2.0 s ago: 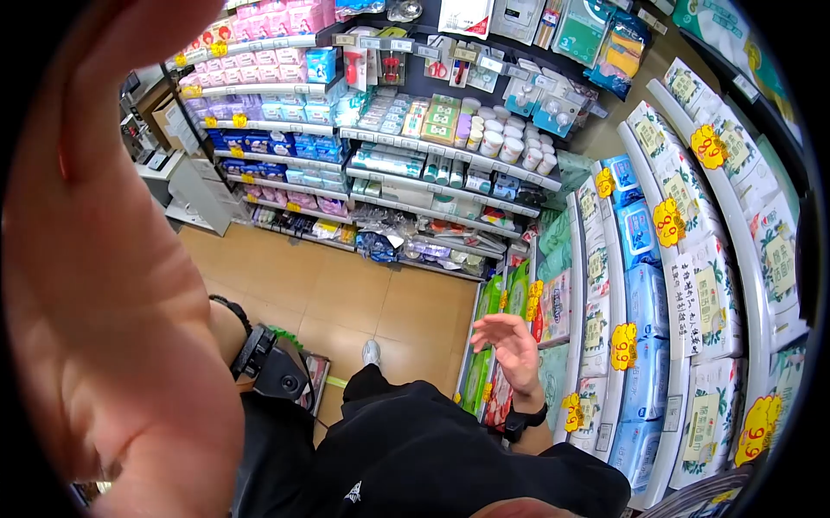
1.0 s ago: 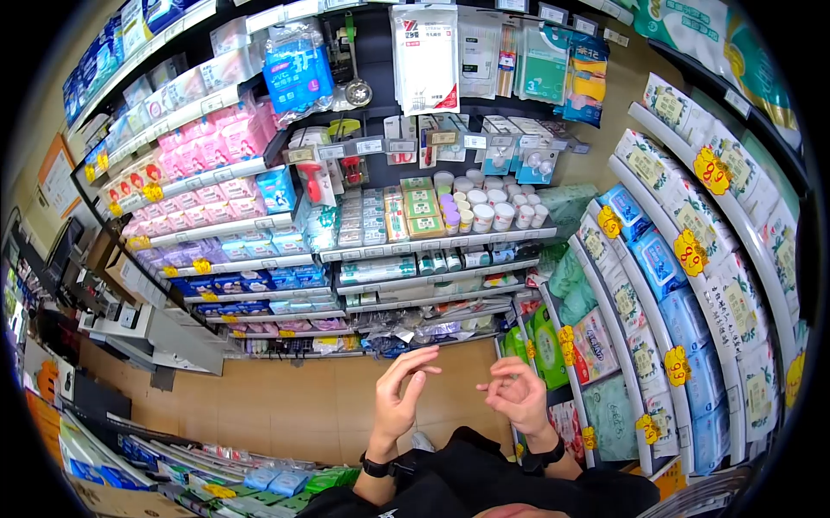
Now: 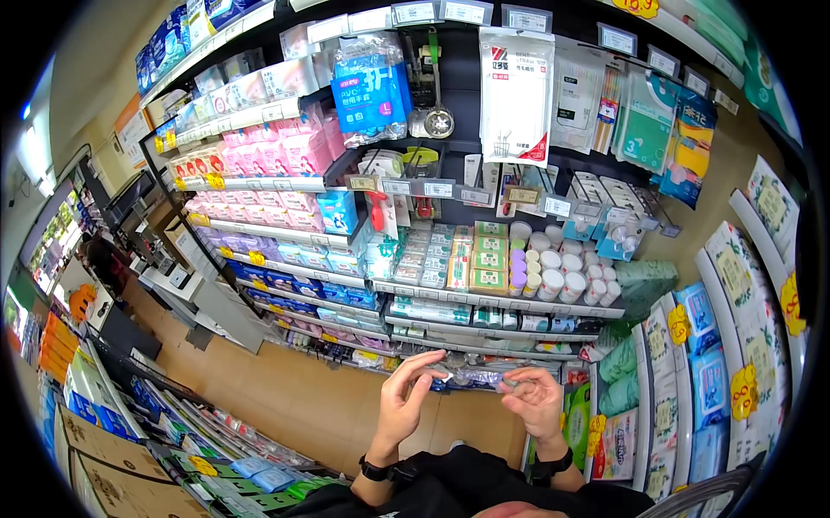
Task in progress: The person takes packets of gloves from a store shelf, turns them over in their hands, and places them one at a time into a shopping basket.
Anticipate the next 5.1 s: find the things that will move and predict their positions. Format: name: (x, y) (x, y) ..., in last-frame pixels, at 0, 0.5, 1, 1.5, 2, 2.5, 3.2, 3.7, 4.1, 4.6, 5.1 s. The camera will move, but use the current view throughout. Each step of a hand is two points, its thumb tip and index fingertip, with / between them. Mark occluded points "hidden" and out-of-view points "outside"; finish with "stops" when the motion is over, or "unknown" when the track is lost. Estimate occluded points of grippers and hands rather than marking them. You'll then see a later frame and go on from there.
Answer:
packet of blue PVC gloves: (371, 93) (371, 93) (371, 93) (371, 93) (370, 89) (365, 92) (342, 98) (340, 128) (367, 212) (396, 264) (430, 314)
left hand: (430, 377)/(437, 358) (432, 342)/(435, 322) (361, 242)/(360, 223) (341, 150)/(331, 136) (344, 139)/(335, 123) (332, 122)/(334, 115) (306, 128)/(309, 112) (306, 174)/(305, 147) (339, 252)/(340, 224) (373, 308)/(372, 278) (413, 361)/(416, 330)
right hand: (505, 400)/(515, 376) (512, 349)/(507, 333) (448, 242)/(450, 217) (405, 147)/(414, 132) (386, 135)/(407, 118) (369, 122)/(385, 111) (338, 128)/(350, 112) (345, 184)/(358, 163) (379, 277)/(394, 254) (407, 335)/(428, 304) (428, 389)/(445, 355)

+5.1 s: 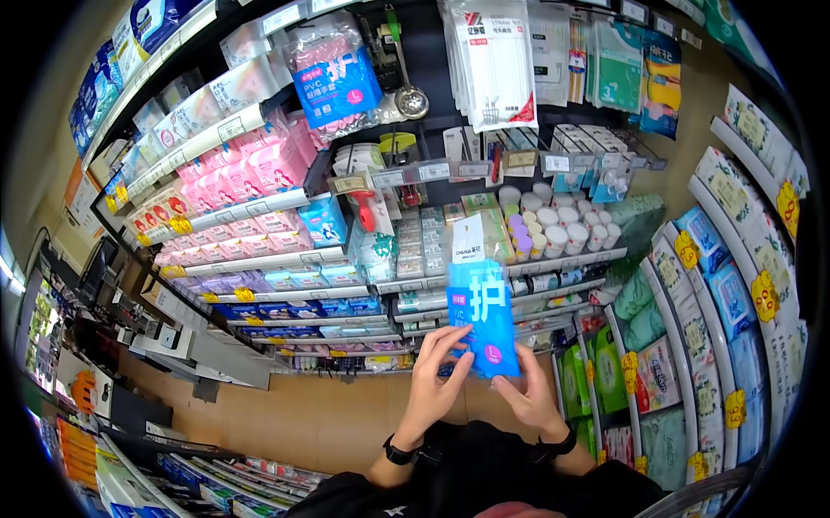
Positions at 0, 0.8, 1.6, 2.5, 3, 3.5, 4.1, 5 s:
packet of blue PVC gloves: (480, 306) (470, 333) (483, 338) (486, 332) (484, 336) (485, 337) (485, 344) (527, 339)
left hand: (473, 360)/(467, 326) (438, 371)/(445, 349) (461, 369)/(457, 349) (464, 363)/(461, 344) (464, 368)/(459, 347) (477, 372)/(461, 349) (461, 359)/(465, 354) (502, 355)/(504, 344)
right hand: (496, 382)/(502, 343) (526, 367)/(519, 347) (518, 374)/(518, 354) (518, 378)/(522, 348) (516, 385)/(522, 350) (503, 391)/(508, 359) (506, 385)/(509, 358) (540, 379)/(540, 368)

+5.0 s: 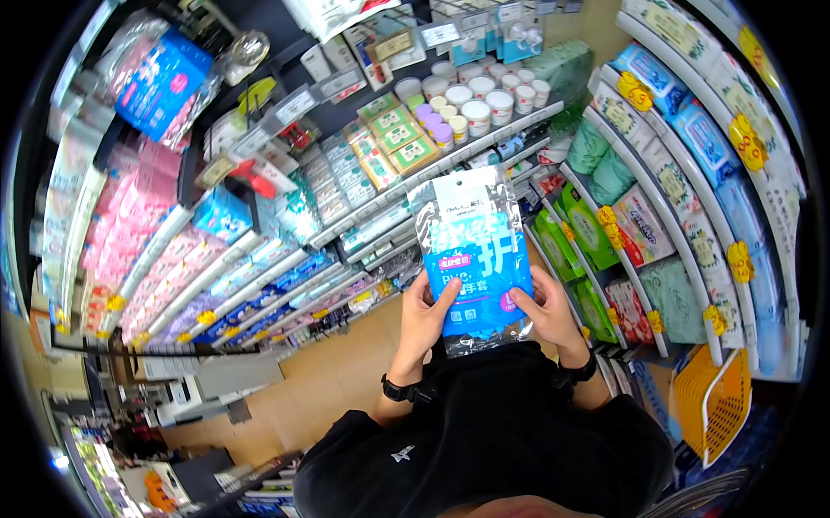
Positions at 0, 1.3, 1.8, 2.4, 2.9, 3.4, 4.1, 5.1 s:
packet of blue PVC gloves: (475, 262) (641, 316) (714, 400) (726, 421) (721, 396) (708, 384) (699, 383) (713, 389)
left hand: (457, 280)/(456, 265) (625, 316)/(632, 299) (710, 397)/(712, 381) (727, 420)/(731, 399) (725, 400)/(731, 378) (724, 405)/(726, 384) (719, 409)/(721, 391) (724, 408)/(725, 395)
right hand: (513, 292)/(508, 277) (632, 362)/(653, 342) (706, 427)/(715, 410) (721, 435)/(725, 426) (723, 406)/(725, 394) (708, 394)/(708, 382) (697, 392)/(706, 371) (711, 406)/(710, 390)

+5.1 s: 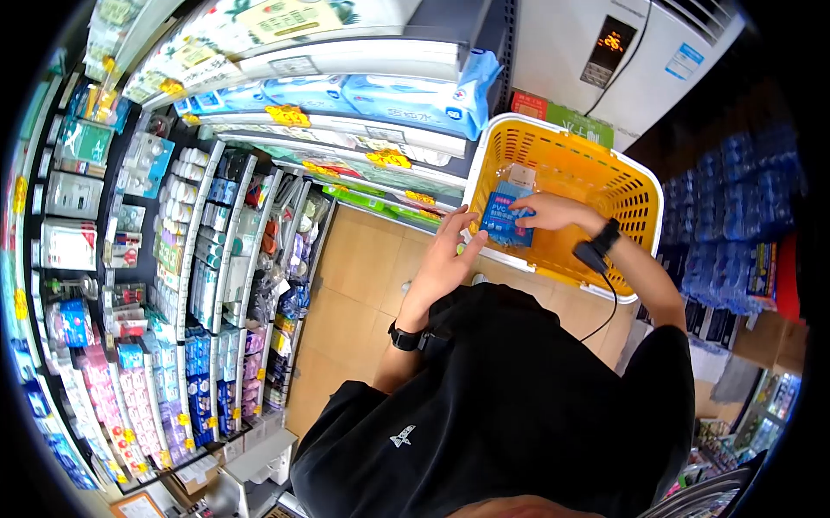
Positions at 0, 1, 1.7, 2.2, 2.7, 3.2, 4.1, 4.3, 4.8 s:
left hand: (482, 236)/(475, 216) (220, 385)/(210, 370) (188, 402)/(182, 394) (159, 377)/(154, 373) (147, 359)/(143, 360) (116, 359)/(112, 364) (86, 344)/(82, 350) stops
right hand: (521, 232)/(513, 214) (254, 379)/(222, 352) (205, 394)/(189, 382) (168, 357)/(159, 351) (145, 329)/(140, 326) (110, 337)/(103, 331) (87, 323)/(81, 312) (88, 321)/(81, 308) (80, 329)/(76, 320)

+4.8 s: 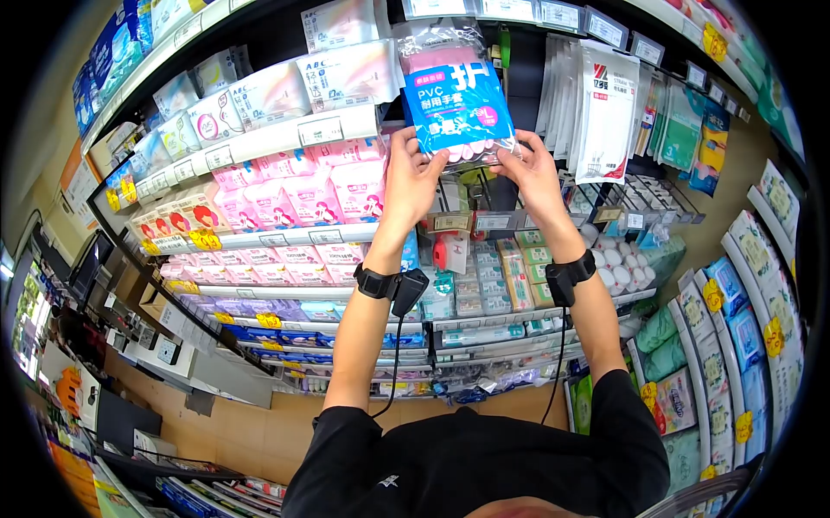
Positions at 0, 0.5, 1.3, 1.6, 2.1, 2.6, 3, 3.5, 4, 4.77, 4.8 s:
packet of pink PVC gloves: (456, 98) (465, 97) (479, 106) (485, 109) (484, 114) (497, 172) (517, 266) (560, 302) (601, 337) (643, 337) (643, 336)
left hand: (447, 152)/(423, 131) (456, 155)/(430, 129) (473, 171)/(441, 135) (480, 181)/(447, 141) (474, 189)/(442, 146) (480, 242)/(453, 194) (491, 305)/(482, 280) (535, 341)/(528, 319) (582, 372)/(573, 350) (635, 385)/(640, 358) (635, 386)/(640, 359)
right hand: (500, 150)/(505, 135) (519, 149)/(522, 131) (543, 165)/(548, 137) (552, 173)/(555, 143) (551, 184)/(555, 153) (552, 256)/(561, 227) (555, 332)/(569, 294) (595, 347)/(600, 334) (626, 365)/(633, 347) (635, 370)/(637, 348) (636, 370)/(637, 349)

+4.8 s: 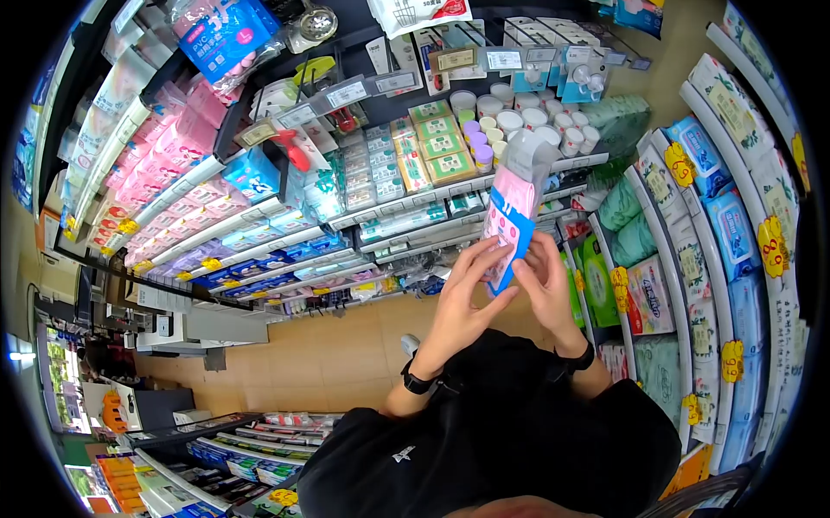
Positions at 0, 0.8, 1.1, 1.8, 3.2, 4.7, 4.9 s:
packet of pink PVC gloves: (514, 215) (511, 254) (513, 253) (510, 252) (510, 269) (590, 330) (593, 360)
left hand: (511, 289)/(509, 250) (470, 271)/(470, 258) (472, 271)/(472, 260) (466, 271)/(467, 260) (484, 285)/(485, 272) (574, 307)/(585, 297) (583, 336)/(592, 327)
right hand: (517, 264)/(521, 233) (554, 266)/(540, 256) (556, 267)/(548, 257) (555, 266)/(549, 256) (530, 299)/(543, 255) (594, 373)/(596, 364) (589, 402)/(592, 393)

